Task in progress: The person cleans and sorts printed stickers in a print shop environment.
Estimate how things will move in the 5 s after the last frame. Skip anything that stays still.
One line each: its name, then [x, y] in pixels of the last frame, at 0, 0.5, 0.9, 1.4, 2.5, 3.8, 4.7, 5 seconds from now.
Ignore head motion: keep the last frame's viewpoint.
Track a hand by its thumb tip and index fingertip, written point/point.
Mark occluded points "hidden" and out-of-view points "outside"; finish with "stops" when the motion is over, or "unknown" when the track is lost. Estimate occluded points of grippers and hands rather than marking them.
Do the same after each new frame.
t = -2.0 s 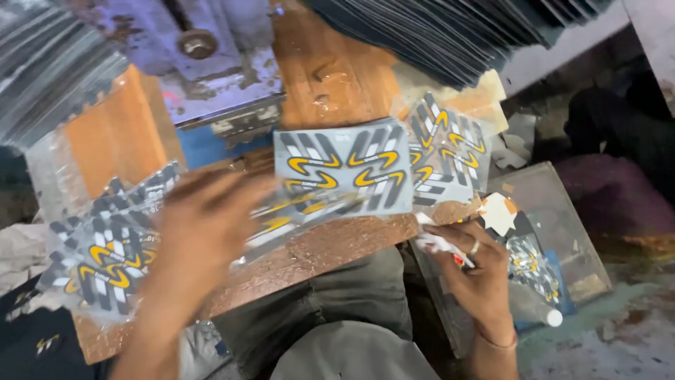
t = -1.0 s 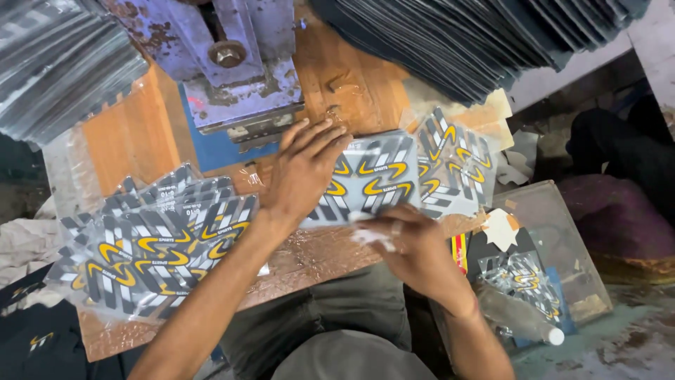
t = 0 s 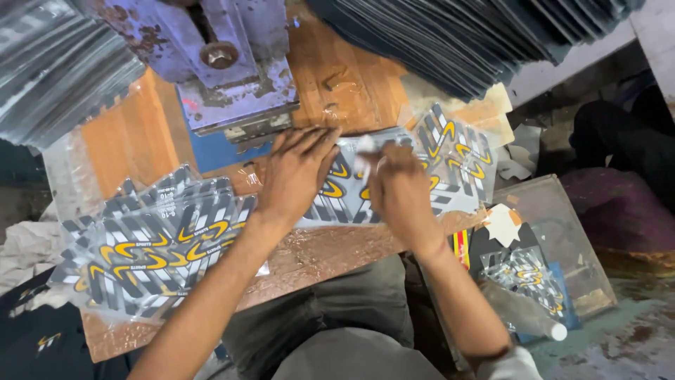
white wiping cloth: [366, 151] [435, 267] [448, 271] [445, 230] [452, 254] [449, 240] [385, 255] [443, 229]
grey and yellow sticker sheet: [350, 179] [354, 179] [356, 184] [172, 253] hidden hidden hidden hidden
grey and yellow sticker sheet: hidden hidden hidden [353, 178] [264, 224] hidden hidden hidden
grey and yellow sticker sheet: hidden hidden hidden hidden hidden [351, 182] [352, 190] [186, 243]
left hand: [336, 151]/[336, 129] [316, 148]/[337, 129] [325, 153]/[344, 135] [248, 198]/[250, 166] [235, 204]/[259, 179] [266, 186]/[267, 145] [335, 170]/[340, 156] [274, 184]/[274, 149]
right hand: [375, 172]/[361, 161] [430, 278]/[426, 257] [441, 273]/[441, 255] [446, 239]/[447, 221] [449, 262]/[445, 240] [447, 248]/[444, 227] [386, 267]/[375, 245] [443, 238]/[440, 217]

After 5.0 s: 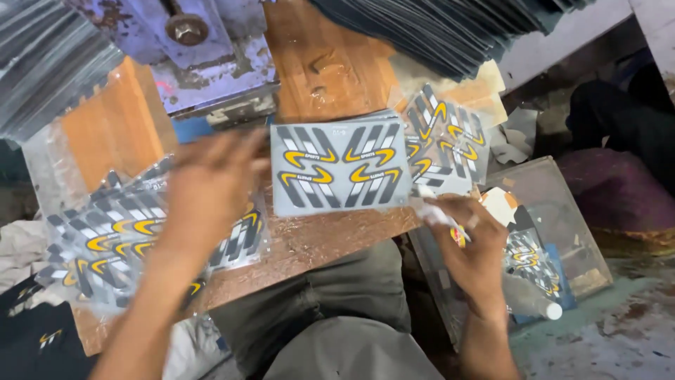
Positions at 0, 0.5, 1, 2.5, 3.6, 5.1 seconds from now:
white wiping cloth: [432, 212] [368, 150] [405, 241] [366, 188] [392, 178] [371, 226]
left hand: [259, 169]/[257, 133] [329, 139]/[329, 119] [321, 130]/[321, 124] [328, 137]/[328, 116] [333, 133]/[328, 110] [331, 140]/[328, 119]
right hand: [433, 221]/[429, 200] [373, 165]/[364, 145] [400, 252]/[393, 229] [365, 194]/[355, 176] [402, 200]/[395, 186] [379, 239]/[360, 222]

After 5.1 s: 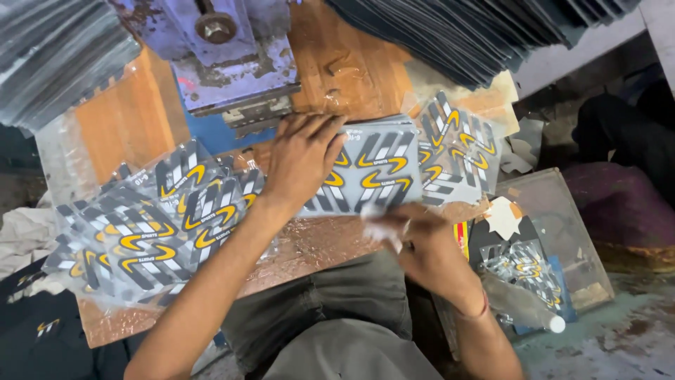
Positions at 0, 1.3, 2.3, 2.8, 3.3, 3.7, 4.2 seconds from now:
white wiping cloth: [382, 227] [432, 189] [422, 234] [480, 273] [531, 308] [436, 207] [401, 188]
grey and yellow sticker sheet: hidden [352, 175] [352, 175] [566, 258] [317, 201] [175, 267] [175, 267]
left hand: [344, 138]/[342, 117] [359, 144]/[352, 114] [341, 153]/[326, 119] [572, 249]/[597, 224] [300, 176]/[312, 170] [351, 184]/[345, 143] [348, 157]/[349, 136]
right hand: [390, 240]/[371, 223] [429, 191]/[429, 169] [422, 243]/[417, 223] unknown

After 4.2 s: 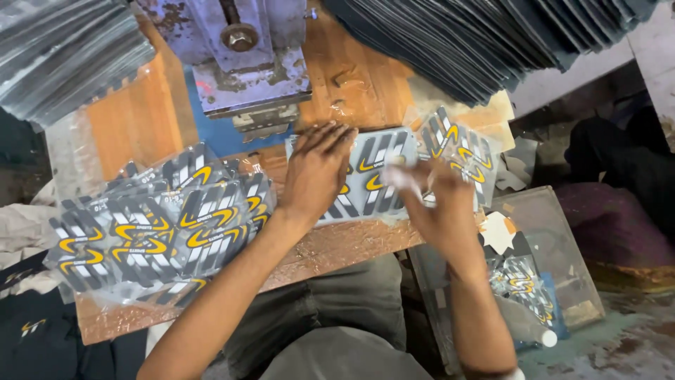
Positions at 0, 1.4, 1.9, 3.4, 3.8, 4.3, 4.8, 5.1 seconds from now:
white wiping cloth: [399, 177] [395, 239] [380, 224] [365, 192] [440, 263] [435, 194] [379, 144] [368, 234]
grey and yellow sticker sheet: hidden hidden hidden [355, 179] [361, 177] [184, 224] stops
left hand: [349, 149]/[351, 130] [357, 156]/[353, 133] [350, 149]/[353, 142] [346, 151]/[343, 141] [336, 147]/[350, 133] [311, 177]/[308, 145] [348, 154]/[348, 135] [348, 152]/[350, 136]
right hand: [400, 189]/[389, 168] [404, 242]/[389, 231] [384, 240]/[370, 223] [374, 205]/[358, 192] [435, 272]/[432, 253] [433, 200]/[432, 178] [378, 153]/[375, 135] [377, 244]/[364, 227]

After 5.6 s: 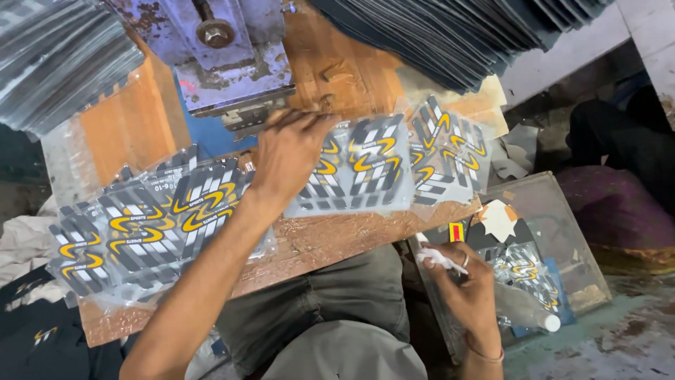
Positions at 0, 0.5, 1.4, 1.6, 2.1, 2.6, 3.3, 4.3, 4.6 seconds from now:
white wiping cloth: [433, 255] [431, 200] [362, 226] [435, 247] [415, 178] [368, 131] [440, 222] [358, 142] [395, 220]
grey and yellow sticker sheet: [346, 164] [177, 220] [177, 220] [177, 220] hidden hidden hidden hidden hidden
grey and yellow sticker sheet: hidden [346, 174] [346, 174] [316, 184] [154, 213] [154, 213] hidden hidden hidden
grey and yellow sticker sheet: hidden hidden hidden [347, 172] [347, 172] [347, 172] [212, 221] [169, 224] [169, 224]
left hand: [322, 130]/[333, 122] [278, 180]/[273, 143] [332, 150]/[335, 140] [273, 182]/[282, 167] [321, 162]/[317, 120] [339, 143]/[339, 123] [190, 185]/[195, 171] [340, 144]/[342, 124] [338, 147]/[339, 138]
right hand: [429, 264]/[426, 248] [428, 209]/[429, 187] [372, 237]/[356, 217] [438, 254]/[430, 234] [417, 192]/[415, 169] [367, 142]/[359, 122] [448, 231]/[444, 207] [361, 157]/[355, 143] [398, 235]/[390, 219]

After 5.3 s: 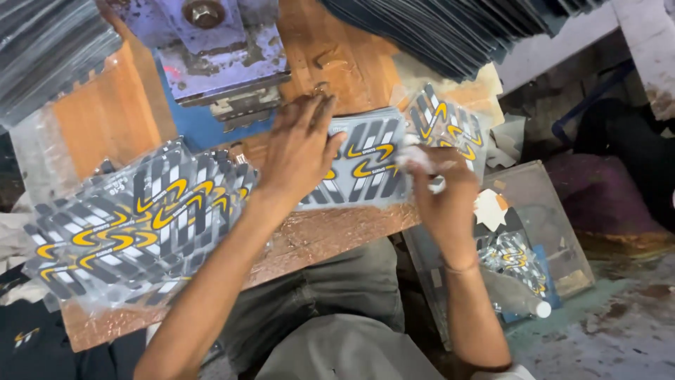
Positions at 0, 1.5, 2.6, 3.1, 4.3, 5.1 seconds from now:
white wiping cloth: [413, 157] [403, 161] [413, 235] [389, 164] [429, 220] [346, 141]
grey and yellow sticker sheet: hidden [339, 162] [269, 188] [144, 223] hidden hidden
grey and yellow sticker sheet: hidden hidden [336, 162] [336, 162] [171, 216] [153, 218]
left hand: [344, 135]/[331, 99] [314, 145]/[308, 107] [223, 190]/[233, 167] [339, 141]/[329, 110] [190, 185]/[170, 150] [316, 134]/[314, 117]
right hand: [417, 164]/[421, 150] [406, 169]/[407, 153] [419, 246]/[414, 229] [391, 175]/[390, 162] [435, 231]/[435, 220] [346, 153]/[344, 142]

